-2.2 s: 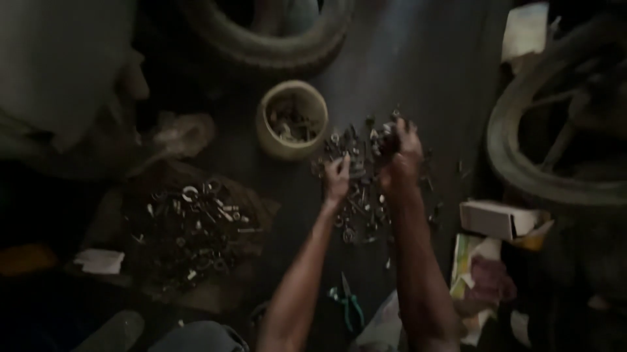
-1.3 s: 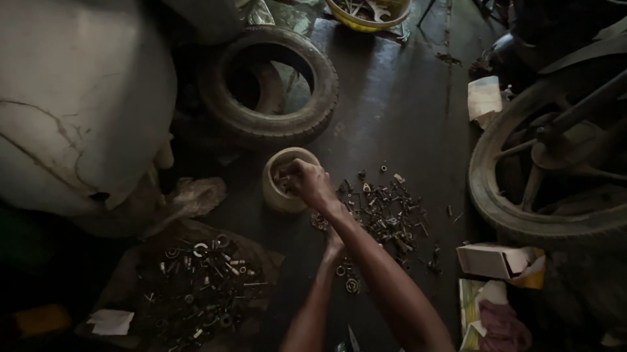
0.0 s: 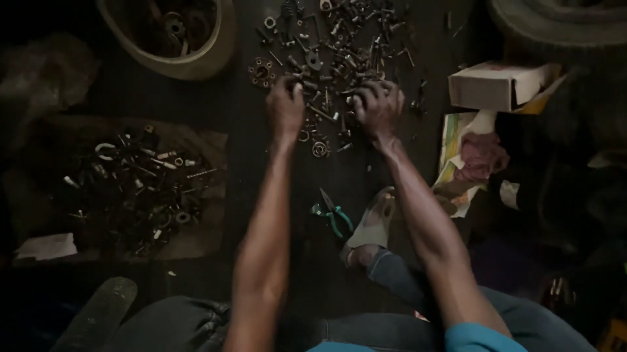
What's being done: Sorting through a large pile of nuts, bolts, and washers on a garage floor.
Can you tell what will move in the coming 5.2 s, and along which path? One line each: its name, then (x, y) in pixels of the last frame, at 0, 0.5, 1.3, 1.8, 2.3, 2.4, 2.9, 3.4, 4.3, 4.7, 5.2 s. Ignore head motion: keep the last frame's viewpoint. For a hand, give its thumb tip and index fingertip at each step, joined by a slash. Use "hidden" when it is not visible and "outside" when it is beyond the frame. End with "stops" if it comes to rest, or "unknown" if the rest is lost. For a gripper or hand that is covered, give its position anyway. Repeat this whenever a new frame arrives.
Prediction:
steel ball bearing: hidden hidden hidden hidden (390, 128) (390, 128) (399, 106) (391, 93) (388, 74) (383, 64) (371, 58)
left hand: (297, 85)/(292, 79) (302, 88)/(297, 84) (306, 100)/(302, 85) (307, 102)/(301, 88) (341, 107)/(336, 96) (341, 106)/(334, 97) (386, 107)/(382, 92) (382, 94)/(375, 88) (380, 94)/(385, 59) (379, 75)/(380, 64) (372, 62)/(366, 50)
right hand: (350, 99)/(355, 86) (321, 83)/(330, 67) (305, 7)/outside (328, 150)/(327, 124) (390, 134)/(394, 122) (385, 135)/(395, 121) (391, 112)/(413, 99) (393, 101)/(422, 84) (389, 82)/(418, 60) (397, 77)/(401, 57) (403, 86)/(394, 64)

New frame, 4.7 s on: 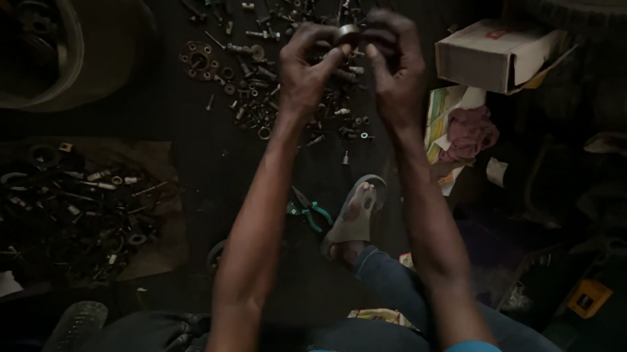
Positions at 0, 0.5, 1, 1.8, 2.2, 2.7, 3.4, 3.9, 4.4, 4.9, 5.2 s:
steel ball bearing: (347, 35) (331, 30) (335, 26) (335, 19) (341, 25) (348, 41) (339, 34) (349, 13) (357, 16) (374, 12) (381, 19)
left hand: (343, 50)/(344, 34) (333, 35)/(323, 19) (334, 39)/(325, 22) (337, 28)/(332, 3) (341, 35)/(340, 7) (347, 54)/(341, 26) (344, 45)/(333, 22) (348, 37)/outside (356, 41)/(358, 3) (368, 38)/(370, 10) (372, 40)/(372, 11)
right hand: (366, 51)/(369, 26) (375, 58)/(362, 34) (384, 48)/(364, 13) (378, 55)/(369, 12) (375, 67)/(385, 14) (354, 63)/(365, 20) (349, 70)/(361, 28) (382, 52)/(390, 1) (372, 34)/outside (396, 43)/(409, 7) (431, 46)/(422, 31)

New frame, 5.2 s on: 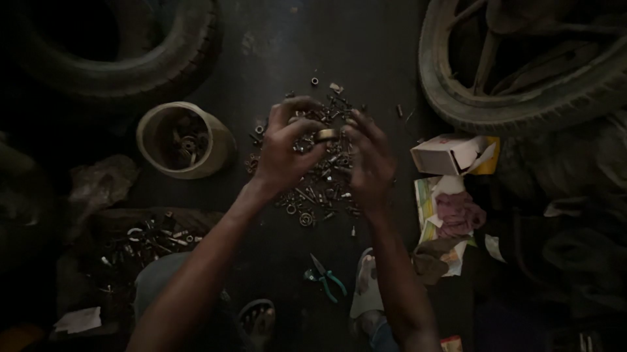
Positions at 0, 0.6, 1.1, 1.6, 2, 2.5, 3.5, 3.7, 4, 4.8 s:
steel ball bearing: (327, 134) (327, 142) (327, 149) (322, 153) (322, 156) (325, 154) (321, 135) (310, 133) (306, 135) hidden
left hand: (326, 143)/(322, 131) (328, 147)/(322, 136) (327, 156)/(329, 151) (317, 159)/(318, 153) (318, 161)/(318, 157) (316, 154)/(318, 147) (308, 130)/(317, 116) (294, 128)/(304, 128) (290, 128)/(300, 132) (290, 132)/(299, 134)
right hand: (356, 144)/(346, 137) (366, 151)/(349, 134) (356, 144)/(346, 127) (334, 157)/(332, 144) (336, 157)/(336, 154) (420, 144)/(430, 138) (491, 134)/(500, 132) unknown

